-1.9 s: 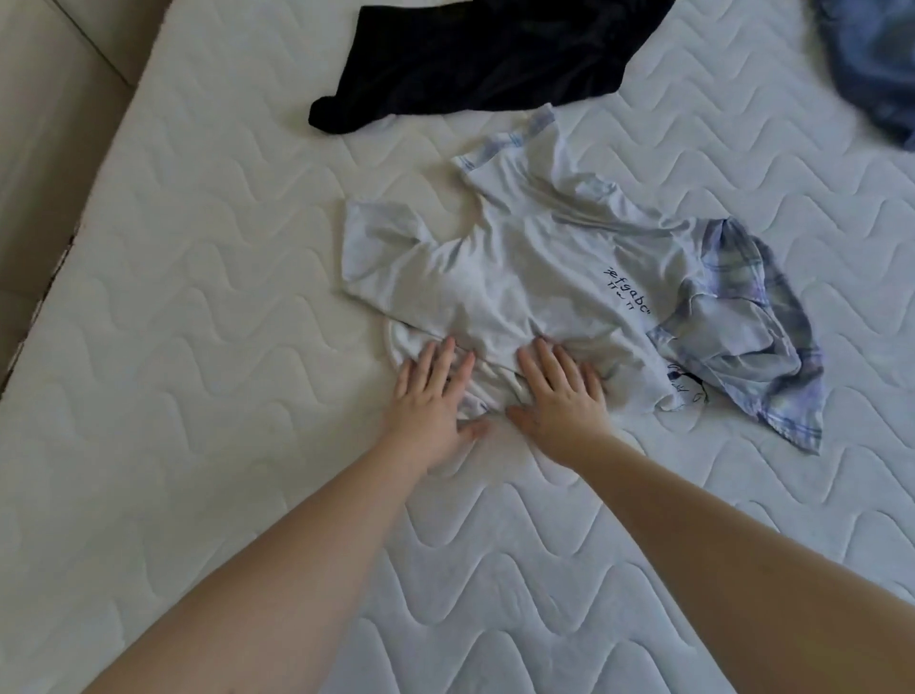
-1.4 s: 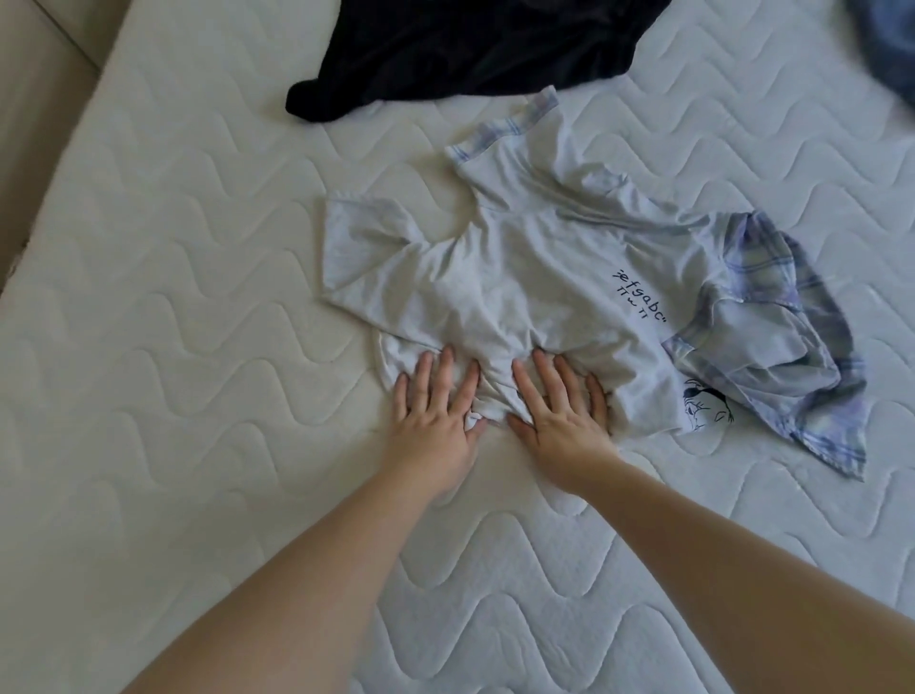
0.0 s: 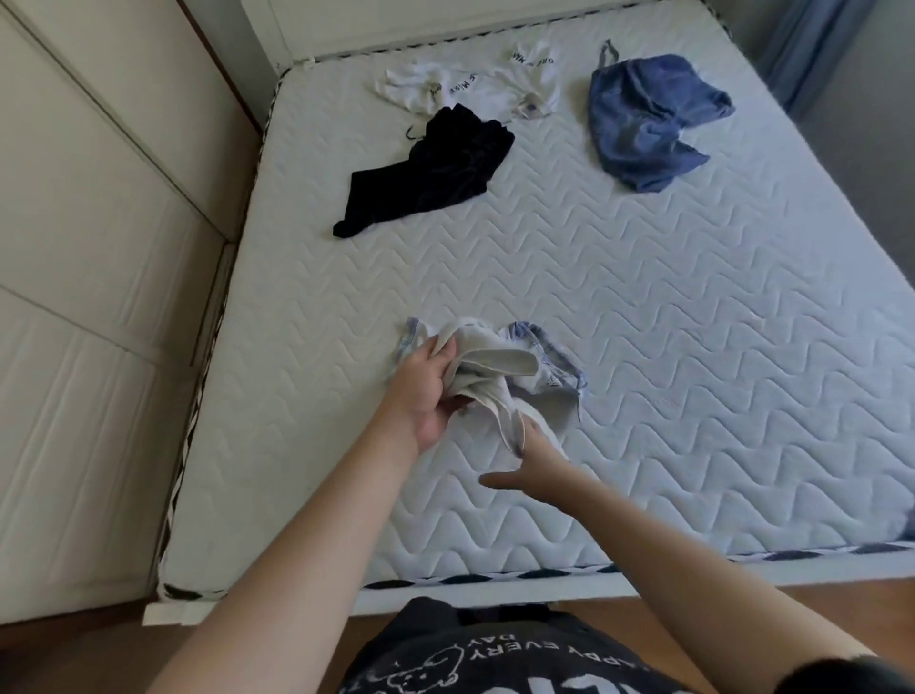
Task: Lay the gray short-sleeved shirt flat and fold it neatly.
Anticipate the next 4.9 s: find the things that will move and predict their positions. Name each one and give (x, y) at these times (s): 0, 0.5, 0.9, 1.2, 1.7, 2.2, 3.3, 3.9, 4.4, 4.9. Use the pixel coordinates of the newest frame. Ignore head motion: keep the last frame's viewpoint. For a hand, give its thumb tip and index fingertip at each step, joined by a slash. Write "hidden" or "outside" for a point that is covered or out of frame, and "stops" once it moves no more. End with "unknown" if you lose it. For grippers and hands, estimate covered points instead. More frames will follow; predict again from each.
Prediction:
gray short-sleeved shirt with plaid collar: (497, 375) (488, 405) (489, 413) (457, 421) (439, 439) (453, 454) (502, 362) (494, 71) (500, 221) (513, 324)
left hand: (456, 338)/(474, 329) (346, 353)/(332, 335) (380, 415)/(364, 416) (322, 387)/(327, 401) (258, 409)/(236, 377) (301, 438)/(306, 445) (361, 236)/(364, 256) outside (350, 209)/(355, 215) (393, 394)/(396, 388)
right hand: (481, 477)/(507, 407) (566, 361)/(549, 359) (534, 361)/(521, 370) (479, 390)/(485, 392) (530, 403)/(523, 402) (546, 474)/(568, 474) (641, 283)/(642, 273) outside (687, 205)/(687, 208) (664, 385)/(655, 380)

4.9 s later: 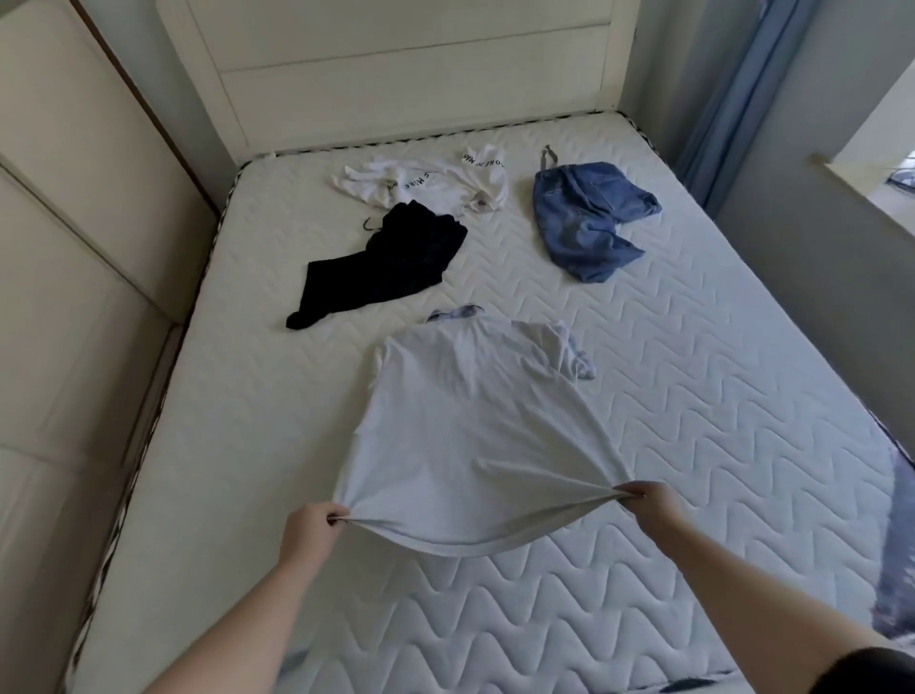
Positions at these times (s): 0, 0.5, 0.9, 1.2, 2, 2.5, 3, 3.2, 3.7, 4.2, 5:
gray short-sleeved shirt with plaid collar: (472, 426) (480, 459) (490, 478) (497, 484) (501, 479) (501, 479) (501, 479) (506, 468) (506, 462) (478, 454) (477, 456)
left hand: (341, 529)/(345, 519) (363, 608)/(359, 599) (348, 651)/(357, 643) (359, 682)/(367, 677) (356, 664)/(360, 662) (370, 510)/(374, 501) (365, 425)/(372, 416) (379, 416)/(381, 404) (412, 411)/(403, 415) (332, 412)/(320, 426) (333, 427)/(319, 444)
right hand: (625, 503)/(616, 497) (647, 535)/(640, 553) (691, 611)/(673, 587) (701, 658)/(676, 630) (597, 594)/(588, 576) (470, 480)/(467, 468) (409, 428)/(418, 405) (410, 430)/(421, 410) stops

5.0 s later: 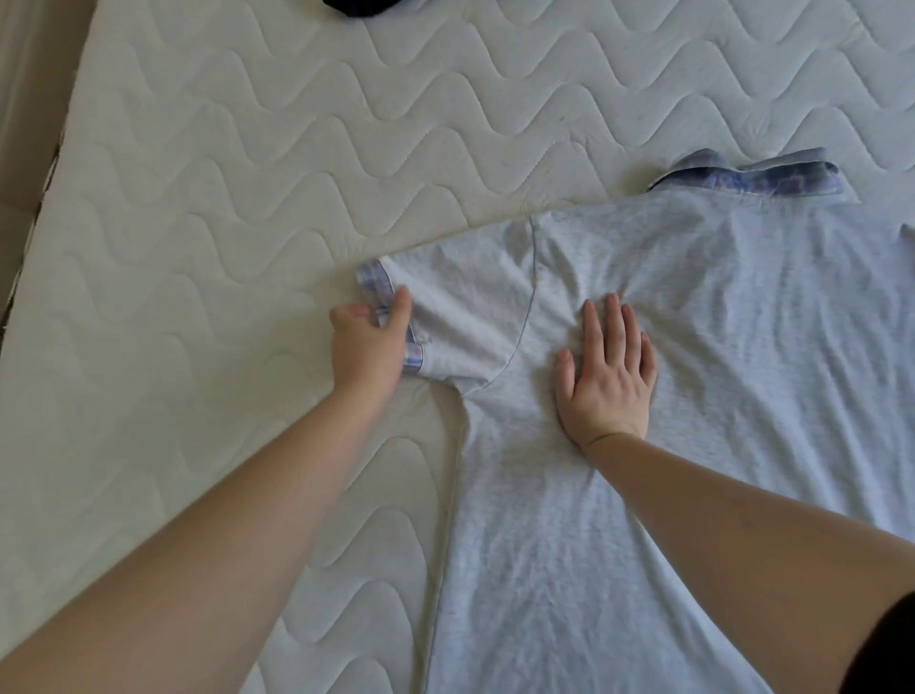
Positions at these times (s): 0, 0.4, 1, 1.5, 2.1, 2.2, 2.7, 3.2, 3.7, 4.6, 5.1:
gray short-sleeved shirt with plaid collar: (715, 444) (707, 464) (723, 508) (723, 508) (754, 473) (740, 468) (775, 470) (740, 465) (713, 501) stops
left hand: (405, 288)/(370, 313) (392, 341)/(367, 284) (657, 508)/(678, 433) outside outside outside outside outside outside outside outside
right hand: (567, 351)/(594, 305) (547, 352)/(587, 295) (856, 501)/(901, 431) outside outside outside outside outside outside outside outside

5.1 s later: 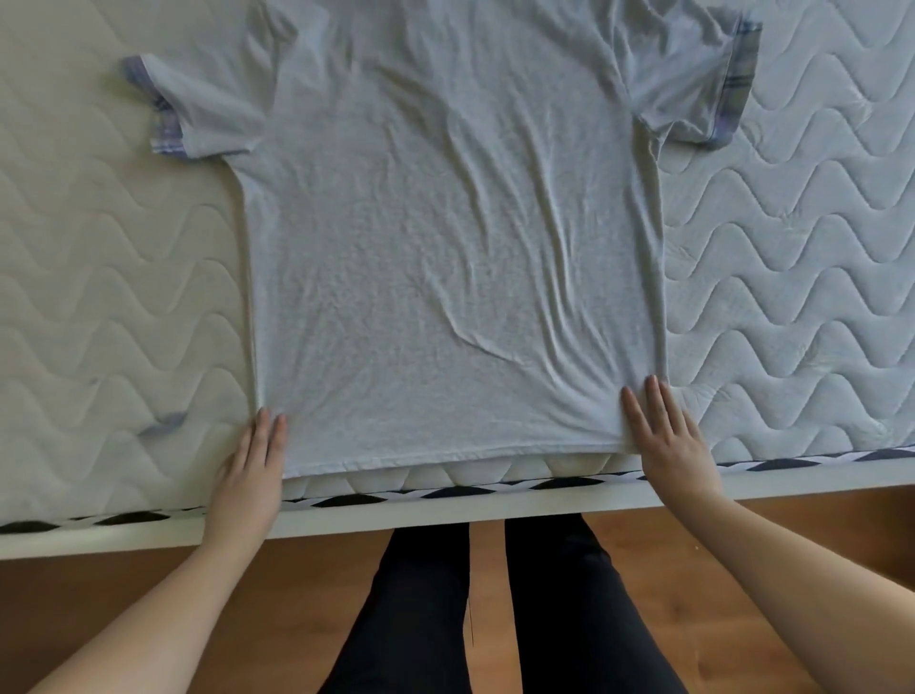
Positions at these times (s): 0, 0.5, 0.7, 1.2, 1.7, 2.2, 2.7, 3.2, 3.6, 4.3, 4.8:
gray short-sleeved shirt with plaid collar: (455, 215) (455, 215) (455, 215) (448, 224) (462, 214) (430, 245) (410, 250) (405, 244) (412, 236) (422, 247) (436, 229)
left hand: (253, 488)/(275, 424) (280, 462)/(302, 425) (390, 357)/(394, 337) (561, 237)/(583, 137) (571, 85)/(569, 110) (566, 66)/(525, 55) (492, 66)/(454, 76) (446, 59)/(430, 55) (430, 103)/(426, 111) (398, 128)/(376, 129) (586, 268)/(574, 276)
right hand: (666, 449)/(636, 389) (644, 421)/(642, 408) (647, 330)/(649, 315) (713, 141)/(727, 146) (661, 55)/(654, 21) (537, 193)/(538, 134) (561, 210)/(556, 147) (567, 236)/(545, 174) (562, 237)/(541, 180) (606, 315)/(613, 305) (646, 415)/(644, 410)

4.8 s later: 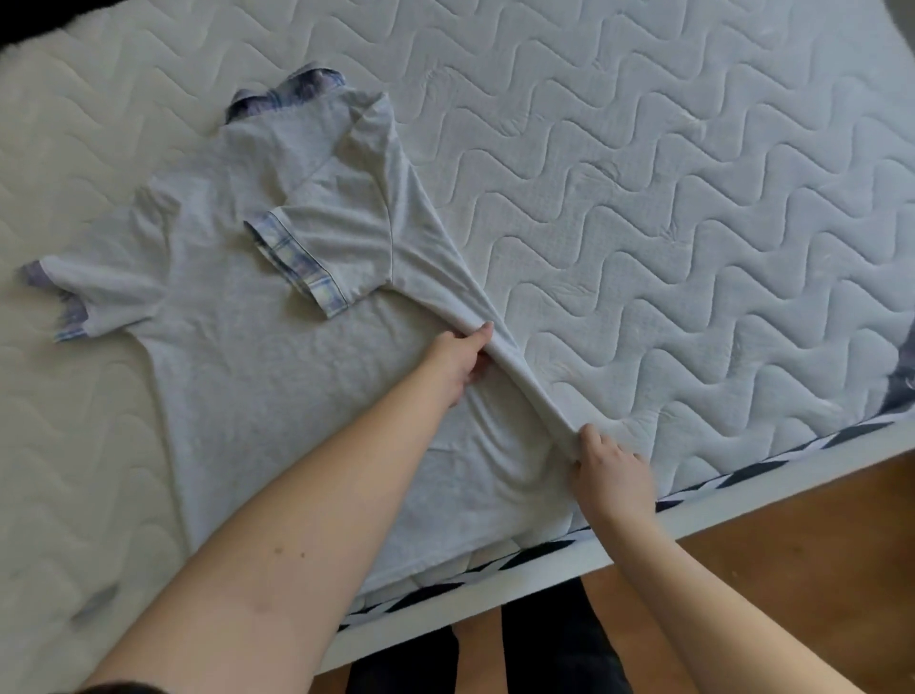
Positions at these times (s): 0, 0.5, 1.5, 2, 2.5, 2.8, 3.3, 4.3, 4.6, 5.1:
gray short-sleeved shirt with plaid collar: (336, 329) (317, 350) (344, 364) (333, 368) (332, 369) (328, 367) (325, 364) (320, 335) (313, 334) (324, 324)
left hand: (491, 328)/(485, 337) (467, 375)/(459, 379) (502, 508)/(500, 502) (483, 497)/(480, 489) (484, 500)/(473, 477) (486, 497)/(467, 490) (442, 438)/(434, 455) (273, 244)/(246, 204) (290, 224)/(250, 179) (401, 137)/(352, 115)
right hand: (592, 459)/(587, 455) (539, 576)/(512, 526) (543, 530)/(545, 495) (542, 517)/(548, 488) (550, 519)/(548, 497) (538, 523)/(556, 492) (556, 525)/(563, 482) (435, 392)/(453, 357) (443, 361)/(454, 340) (431, 256)/(442, 232)

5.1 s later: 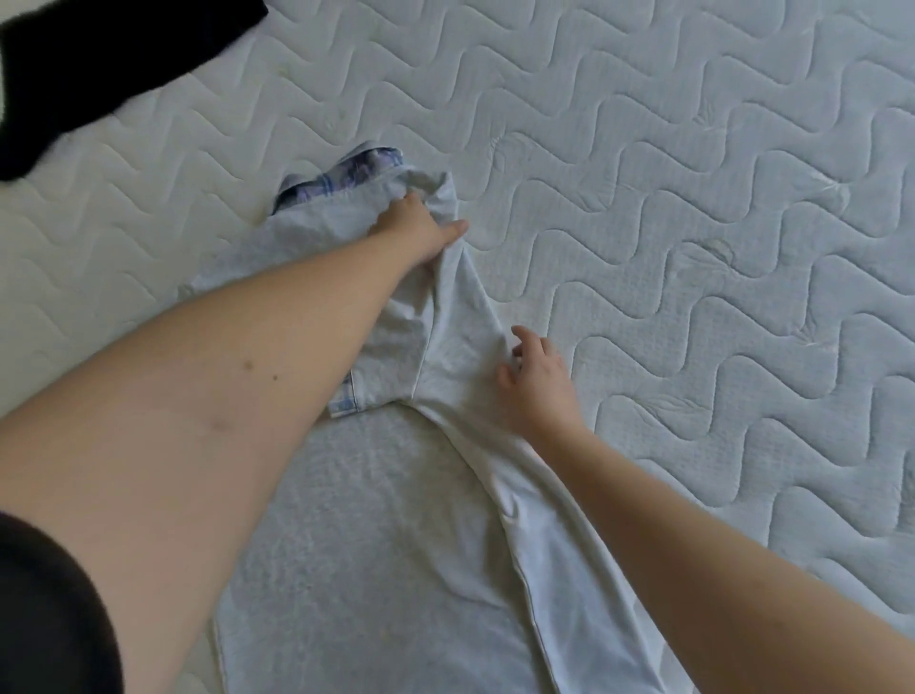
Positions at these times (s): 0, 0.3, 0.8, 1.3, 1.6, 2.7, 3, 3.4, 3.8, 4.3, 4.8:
gray short-sleeved shirt with plaid collar: (379, 451) (378, 433) (376, 415) (390, 427) (390, 427) (378, 437) (381, 440) (386, 444) (386, 444) (406, 444) (368, 459)
left hand: (467, 222)/(409, 195) (471, 192)/(444, 189) (459, 194)/(449, 170) (443, 187)/(432, 155) (459, 361)/(462, 308) (520, 563)/(521, 575) (548, 625)/(541, 628) (483, 597)/(470, 619) (247, 475)/(246, 461) (93, 426)/(94, 450) (106, 416)/(69, 423)
right hand: (503, 364)/(514, 330) (486, 313)/(503, 320) (503, 295)/(515, 314) (525, 333)/(533, 304) (492, 473)/(487, 423) outside outside (515, 617)/(515, 598) (363, 480)/(359, 429) (227, 451)/(235, 390) (213, 406)/(239, 380)

